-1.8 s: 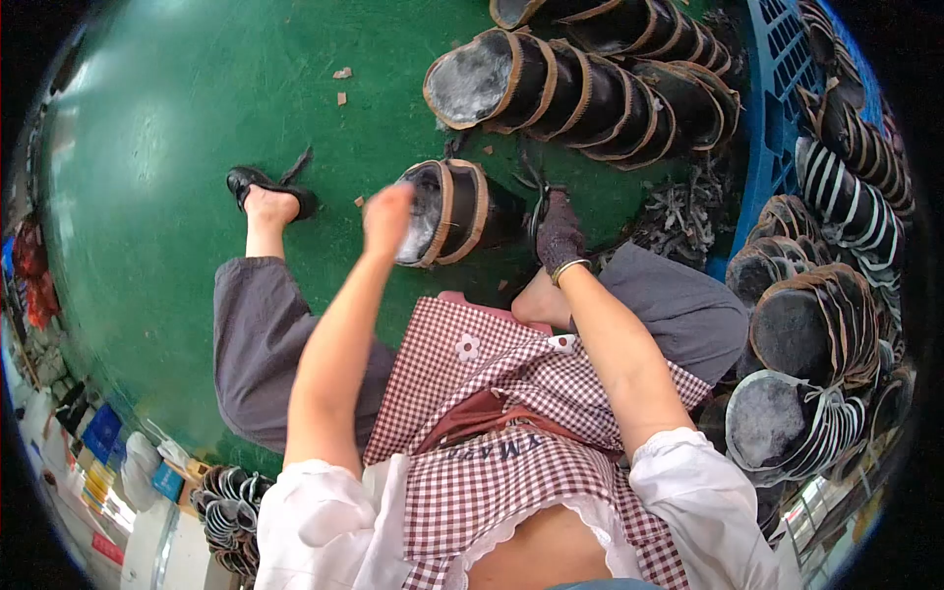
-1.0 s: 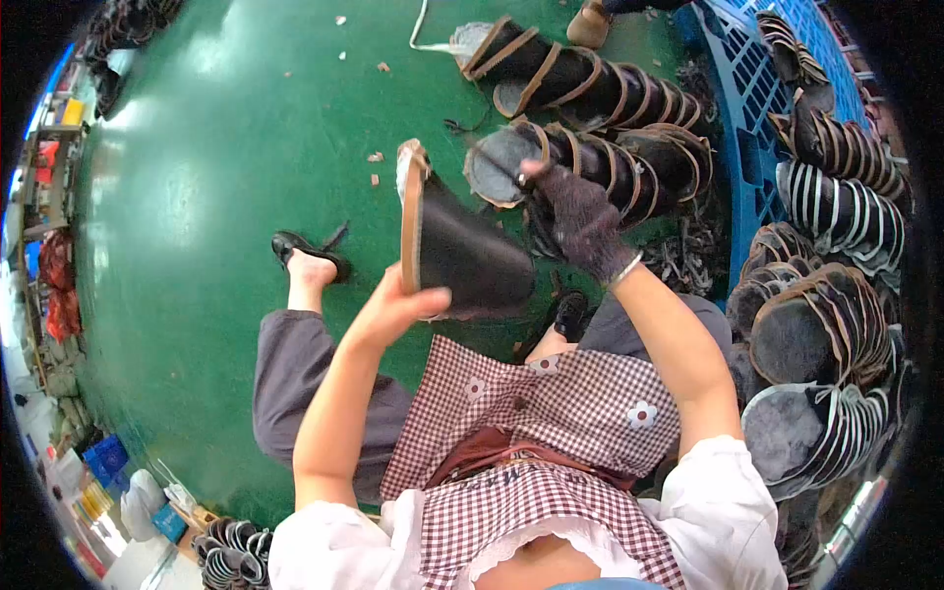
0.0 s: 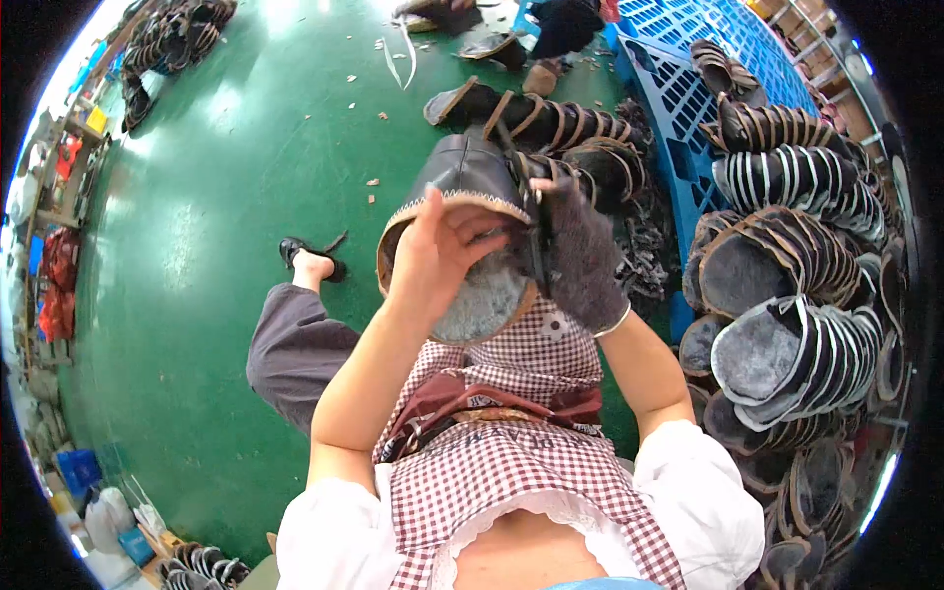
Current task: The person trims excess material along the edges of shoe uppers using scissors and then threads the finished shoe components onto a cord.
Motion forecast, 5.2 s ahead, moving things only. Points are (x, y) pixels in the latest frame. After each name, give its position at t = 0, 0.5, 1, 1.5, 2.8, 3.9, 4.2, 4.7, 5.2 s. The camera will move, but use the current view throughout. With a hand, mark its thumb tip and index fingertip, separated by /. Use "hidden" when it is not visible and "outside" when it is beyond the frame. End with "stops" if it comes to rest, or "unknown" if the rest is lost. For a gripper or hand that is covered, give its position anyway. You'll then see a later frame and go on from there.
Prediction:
black-handled scissors: (528, 199) (561, 200) (558, 197) (558, 208) (521, 201) (434, 205) (422, 218) (416, 240) (397, 245)
black fur-lined shoe upper: (460, 243) (508, 269) (485, 257) (424, 265) (415, 298) (383, 326) (396, 339) (400, 337) (391, 263)
left hand: (444, 198)/(473, 199) (491, 231)/(488, 226) (420, 230)/(429, 237) (322, 229)/(341, 207) (302, 250)/(326, 229) (339, 224)/(346, 252) (379, 230)/(381, 254) (380, 221)/(385, 243) (318, 182)/(330, 198)
right hand: (530, 235)/(533, 188) (561, 225)/(552, 199) (553, 219)/(543, 195) (550, 261)/(523, 211) (534, 203)/(525, 166) (476, 176)/(417, 163) (455, 202)/(408, 187) (450, 214)/(397, 207) (440, 227)/(388, 213)

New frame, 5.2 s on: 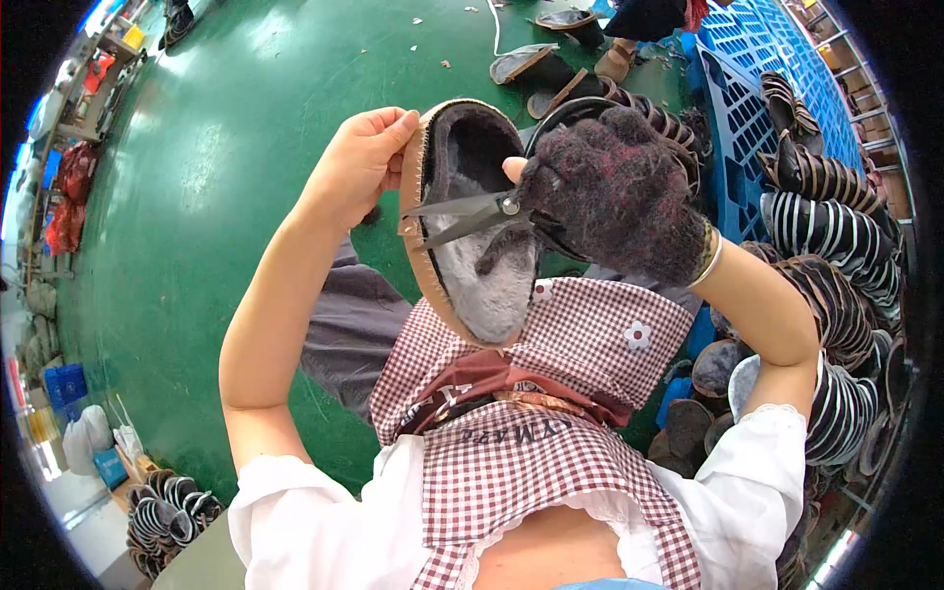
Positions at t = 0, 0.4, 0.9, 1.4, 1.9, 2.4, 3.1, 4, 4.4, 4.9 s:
black-handled scissors: (510, 206) (505, 199) (491, 60) (536, 85) (536, 239) (581, 169) (522, 230) (526, 224) (520, 230) (489, 208)
black fur-lined shoe upper: (469, 221) (470, 213) (478, 212) (464, 155) (432, 181) (369, 157) (427, 173) (473, 178) (461, 169) (411, 170)
left hand: (415, 111)/(425, 132) (410, 112)/(424, 132) (380, 106)/(409, 121) (342, 181)/(363, 151) (320, 200)/(340, 156) (242, 191)/(260, 140) (300, 180)/(331, 132) (415, 201)/(445, 183) (460, 232)/(467, 226) (455, 243)/(467, 214)
right hand: (560, 198)/(515, 168) (567, 192)/(521, 160) (527, 79)/(514, 51) (546, 97)/(547, 64) (540, 281)/(543, 216) (570, 215)/(584, 166) (535, 283)/(534, 215) (538, 270)/(542, 213) (531, 275)/(533, 217) (520, 251)/(522, 193)

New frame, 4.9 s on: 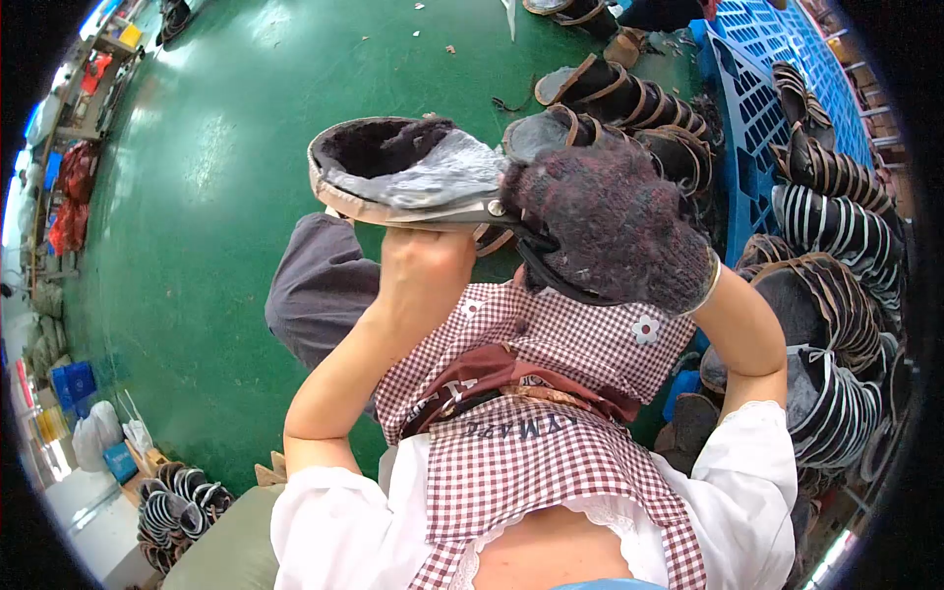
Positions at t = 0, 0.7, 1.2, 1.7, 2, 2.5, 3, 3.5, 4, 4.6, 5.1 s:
black-handled scissors: (496, 209) (415, 174) (402, 154) (534, 67) (526, 150) (527, 230) (582, 152) (567, 132) (604, 180) (687, 204) (701, 185)
black fur-lined shoe upper: (410, 174) (357, 170) (341, 167) (472, 126) (464, 92) (446, 220) (432, 220) stops
black fur-lined shoe upper: (538, 136) (538, 136) (538, 136) (538, 136) (538, 136) (538, 136) (540, 130) (522, 147) (462, 185) (579, 258) (604, 245)
left hand: (460, 242)/(473, 213) (462, 224)/(452, 186) (443, 209)/(455, 177) (442, 240)/(445, 239) (399, 101)/(426, 90) (472, 205)/(468, 210) (569, 149)/(552, 129) (507, 186)/(510, 166) (486, 217)/(485, 198) (618, 216)/(622, 188) (581, 198)/(580, 193)
right hand: (529, 255)/(530, 194) (455, 206)/(438, 153) (410, 172)/(410, 126) (527, 91)/(516, 76) (546, 152)/(534, 134) (532, 236)/(535, 225) (581, 153)/(586, 146) (582, 147)/(573, 113) (581, 186)/(590, 142) (675, 217)/(692, 171) (699, 220)/(698, 178)

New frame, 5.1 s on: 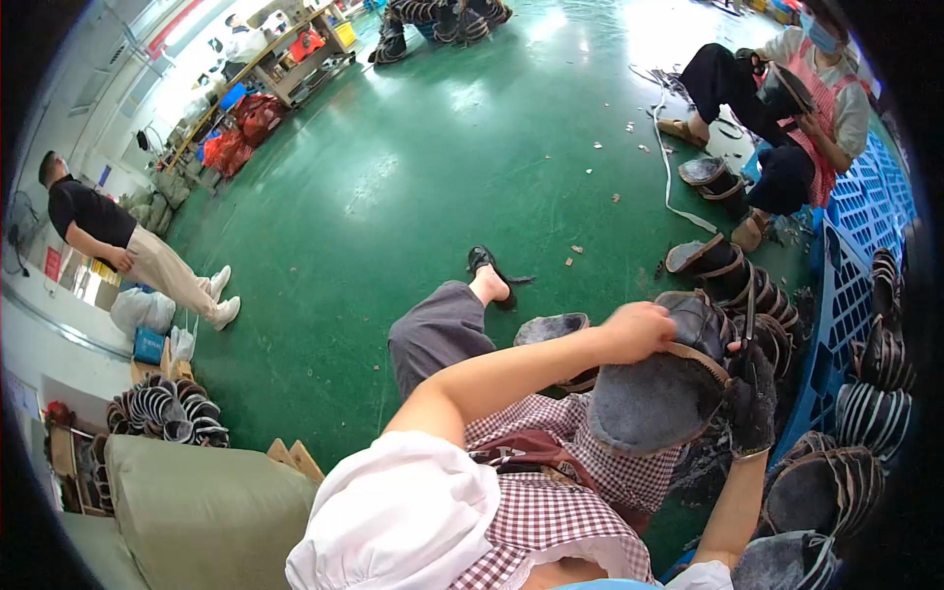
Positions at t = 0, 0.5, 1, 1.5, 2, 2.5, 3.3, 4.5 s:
black-handled scissors: (745, 351) (751, 328) (746, 351) (705, 350) (713, 317) (690, 305) (644, 295) (674, 254)
black fur-lined shoe upper: (661, 381) (708, 373) (703, 372) (631, 335) (612, 342) (612, 358) (579, 346) (615, 294)
left hand: (659, 345)/(659, 340) (627, 307)/(622, 323) (599, 282)/(613, 293) (521, 268)/(558, 269) (496, 277)/(541, 277) (502, 279)/(540, 290) (545, 261)/(577, 280) (505, 254)/(537, 259)
right hand: (735, 377)/(745, 345) (733, 351)/(735, 328) (717, 388)/(716, 344) (712, 366)/(729, 337) (706, 345)/(727, 307) (705, 333)/(705, 292) (680, 298)/(658, 267) (680, 270)/(680, 247)

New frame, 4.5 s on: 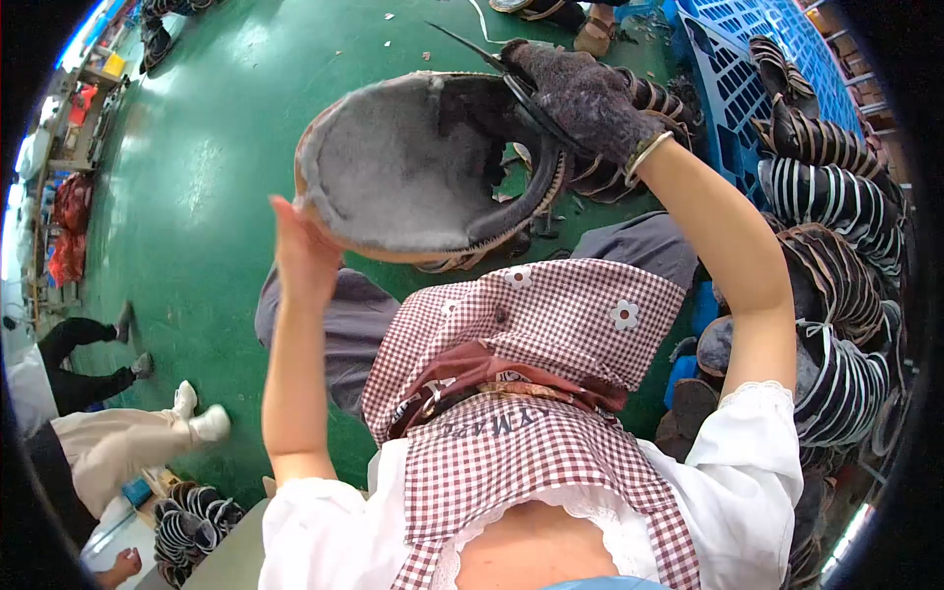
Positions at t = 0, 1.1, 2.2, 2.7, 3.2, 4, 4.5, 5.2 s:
black-handled scissors: (509, 74) (486, 212) (480, 232) (480, 239) (490, 284) (543, 254) (527, 243) (495, 252)
black fur-lined shoe upper: (428, 165) (390, 178) (413, 189) (404, 199) (450, 244) (457, 198) (425, 193) (421, 211)
left hand: (285, 189)/(333, 168) (355, 218)/(375, 184) (341, 194)/(377, 172) (407, 233)/(425, 231) (395, 234)/(413, 234) (390, 226)/(410, 206) (395, 235)/(412, 217) (421, 283)/(429, 273)
right hand: (525, 91)/(514, 63) (506, 261)/(499, 182) (499, 274)/(499, 229) (498, 286)/(498, 234) (524, 311)/(517, 269) (552, 307)/(553, 239) (552, 282)/(545, 237) (521, 314)/(512, 242)

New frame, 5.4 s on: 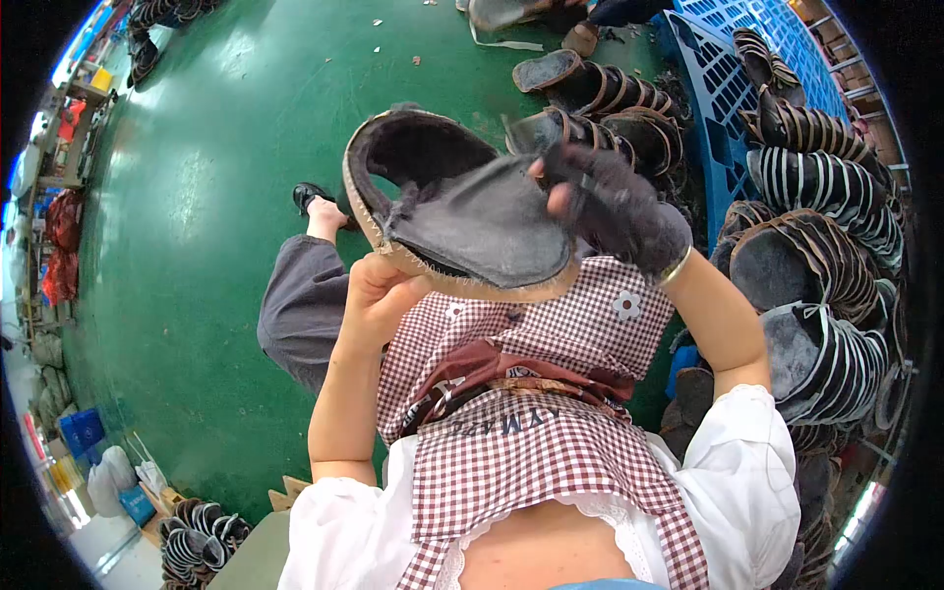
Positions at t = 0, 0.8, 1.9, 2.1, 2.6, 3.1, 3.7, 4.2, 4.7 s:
black-handled scissors: (549, 170) (591, 138) (515, 133) (542, 104) (525, 215) (529, 200) (679, 143) (616, 130) (542, 114)
black fur-lined shoe upper: (457, 206) (503, 182) (494, 243) (482, 221) (396, 227) (397, 233) (394, 220) stops
black fur-lined shoe upper: (535, 134) (535, 134) (535, 134) (535, 134) (535, 134) (535, 134) (599, 66) (545, 53) (524, 82)
left hand: (425, 283)/(433, 272) (422, 197)/(415, 189) (403, 169)/(406, 153) (388, 163)/(388, 151) (406, 210)/(397, 231) (407, 234)/(394, 248) (570, 150)/(559, 143) (496, 135)/(493, 134) (467, 214)/(478, 184)
right hand: (563, 192)/(543, 177) (561, 197)/(583, 139) (568, 132)/(537, 110) (551, 128)/(538, 108) (522, 223)/(529, 213) (540, 204)/(539, 188) (679, 147)/(692, 137) (625, 136)/(627, 129) (556, 137)/(556, 95)

